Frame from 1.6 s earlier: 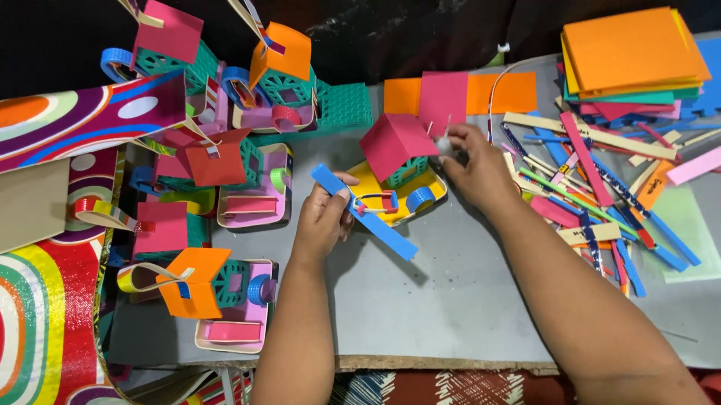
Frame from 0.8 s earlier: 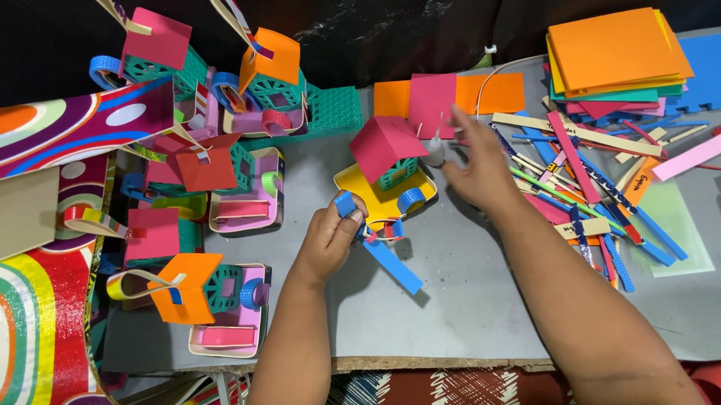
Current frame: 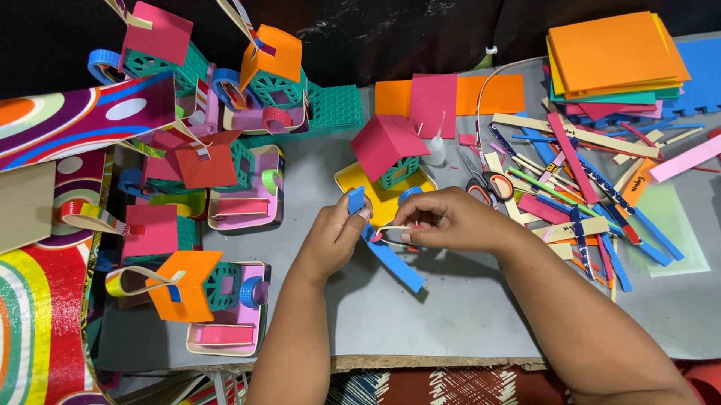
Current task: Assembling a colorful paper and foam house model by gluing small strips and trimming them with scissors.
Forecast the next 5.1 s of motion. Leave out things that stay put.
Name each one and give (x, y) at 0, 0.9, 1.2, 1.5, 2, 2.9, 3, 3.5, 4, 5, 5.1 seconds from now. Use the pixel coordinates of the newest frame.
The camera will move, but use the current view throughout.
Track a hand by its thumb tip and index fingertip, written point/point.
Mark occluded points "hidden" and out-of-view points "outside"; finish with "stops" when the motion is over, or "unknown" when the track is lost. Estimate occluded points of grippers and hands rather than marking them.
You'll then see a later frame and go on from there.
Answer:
blue foam strip with small attached loop: (380, 246) (390, 204) (384, 202) (365, 203) (344, 180) (352, 181) stops
left hand: (362, 210)/(372, 217) (385, 243)/(383, 231) (371, 237)/(368, 224) (356, 225)/(348, 207) (348, 195)/(333, 177) (361, 195)/(345, 183) (360, 196)/(344, 185) (361, 207)/(343, 199) (361, 203)/(347, 193) (371, 198)/(350, 169) (368, 199)/(352, 172)
right hand: (403, 237)/(399, 228) (418, 195)/(424, 150) (419, 199)/(415, 181) (397, 212)/(397, 210) (368, 186)/(351, 163) (370, 186)/(355, 165) (371, 187)/(356, 165) (372, 185)/(359, 165) (369, 184)/(360, 167) (371, 186)/(363, 172) (368, 190)/(360, 168)

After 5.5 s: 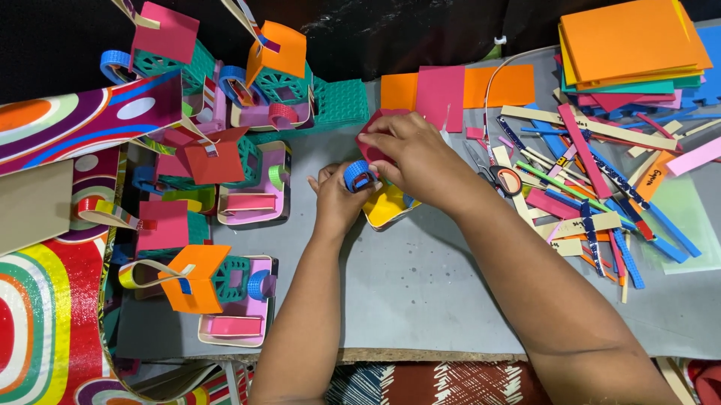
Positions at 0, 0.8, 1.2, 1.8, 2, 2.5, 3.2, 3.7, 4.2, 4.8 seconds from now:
blue foam strip with small attached loop: (358, 175) (359, 176) (359, 176) (359, 176) (358, 178) (357, 176) (345, 173) (349, 185) (337, 178) (341, 159)
house model with pink roof and yellow base: (389, 172) (391, 172) (393, 171) (394, 171) (396, 172) (394, 166) (379, 173) (385, 184) (377, 175) (378, 160)
left hand: (375, 190)/(361, 167) (378, 190)/(362, 170) (378, 190)/(362, 168) (379, 194)/(358, 164) (370, 202)/(341, 156) (353, 217)/(338, 170) (330, 207)/(322, 160) (334, 183)/(332, 155) (304, 166)/(314, 146) (300, 162)/(321, 146)
right hand: (374, 165)/(365, 143) (374, 169)/(367, 145) (373, 169)/(367, 145) (374, 170)/(369, 146) (375, 170)/(367, 145) (386, 172)/(381, 131) (420, 186)/(423, 160) (421, 195)/(418, 177) (420, 196)/(417, 163) (415, 180)/(417, 161)

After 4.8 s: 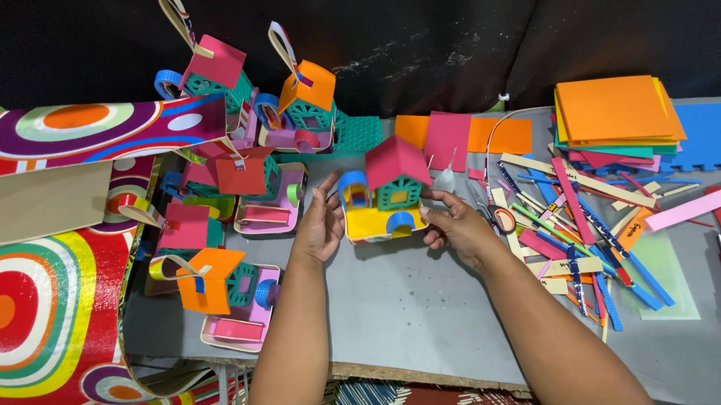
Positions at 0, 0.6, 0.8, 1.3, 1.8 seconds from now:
left hand: (318, 186)/(337, 173) (353, 211)/(340, 179) stops

